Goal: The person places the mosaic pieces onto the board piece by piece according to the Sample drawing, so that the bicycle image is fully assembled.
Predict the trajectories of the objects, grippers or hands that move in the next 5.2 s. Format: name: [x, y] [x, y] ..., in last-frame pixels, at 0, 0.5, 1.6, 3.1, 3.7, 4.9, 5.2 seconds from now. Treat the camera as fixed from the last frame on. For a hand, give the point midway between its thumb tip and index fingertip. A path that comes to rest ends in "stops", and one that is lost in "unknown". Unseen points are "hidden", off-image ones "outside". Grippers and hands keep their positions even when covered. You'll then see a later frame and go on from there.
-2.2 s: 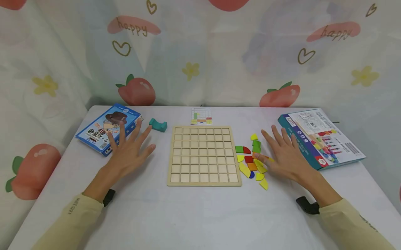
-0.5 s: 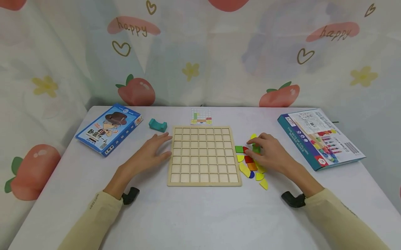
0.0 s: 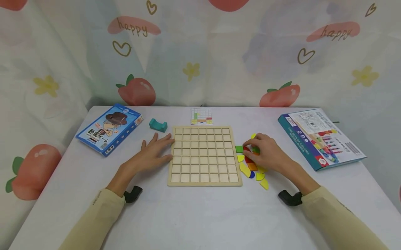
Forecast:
green square tile: [239, 149] [239, 149] [240, 148] [222, 145] [210, 145] [189, 143] [188, 143]
right hand: [250, 151] [249, 151] [249, 150] [233, 147] [220, 146] [199, 144] [197, 144]

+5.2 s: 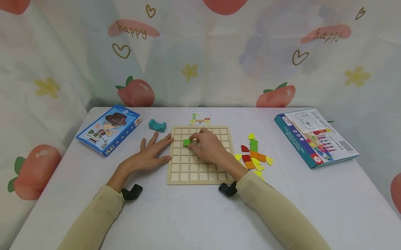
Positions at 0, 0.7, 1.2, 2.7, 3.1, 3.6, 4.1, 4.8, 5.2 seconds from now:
right hand: [196, 143] [194, 144] [194, 144] [214, 142] [225, 143] [241, 144] [257, 146] [265, 149] [264, 149]

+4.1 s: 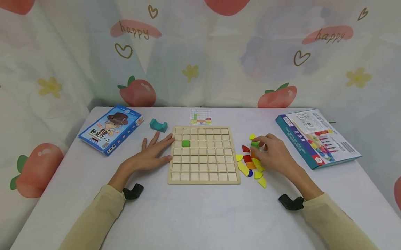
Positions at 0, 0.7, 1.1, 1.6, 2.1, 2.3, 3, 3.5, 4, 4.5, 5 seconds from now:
right hand: [258, 147] [266, 149] [265, 149] [264, 145] [261, 143] [261, 143] [266, 145] [268, 146] [269, 146] [267, 146] [256, 146]

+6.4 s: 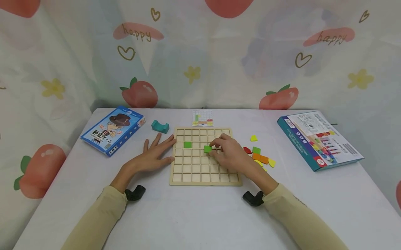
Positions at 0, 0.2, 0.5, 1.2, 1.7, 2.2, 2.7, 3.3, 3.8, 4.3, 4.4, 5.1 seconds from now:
green square tile: [207, 149] [203, 150] [197, 150] [188, 152] stops
right hand: [216, 151] [212, 152] [206, 152] [197, 153] [196, 153] [196, 153] [201, 149] [232, 139] [252, 136] [260, 135] [261, 136] [261, 140]

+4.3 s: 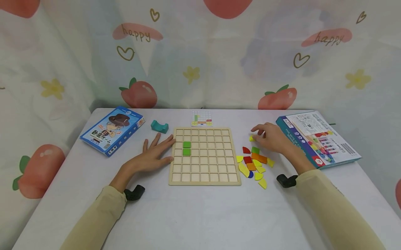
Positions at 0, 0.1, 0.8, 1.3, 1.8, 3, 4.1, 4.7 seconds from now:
yellow quarter-circle tile: [252, 139] [252, 139] [251, 139] [251, 139] [251, 139] [246, 139] [219, 142] [206, 143]
right hand: [259, 135] [260, 136] [259, 140] [260, 141] [257, 141] [252, 141] [225, 144] [212, 145]

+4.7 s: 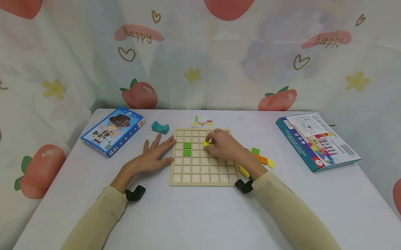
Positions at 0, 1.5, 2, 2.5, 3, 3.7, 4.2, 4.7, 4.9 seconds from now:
yellow quarter-circle tile: [206, 144] [196, 145] stops
right hand: [212, 146] [201, 147] [201, 147] [208, 144] [222, 142] [243, 142] [255, 144] [261, 148] [262, 150]

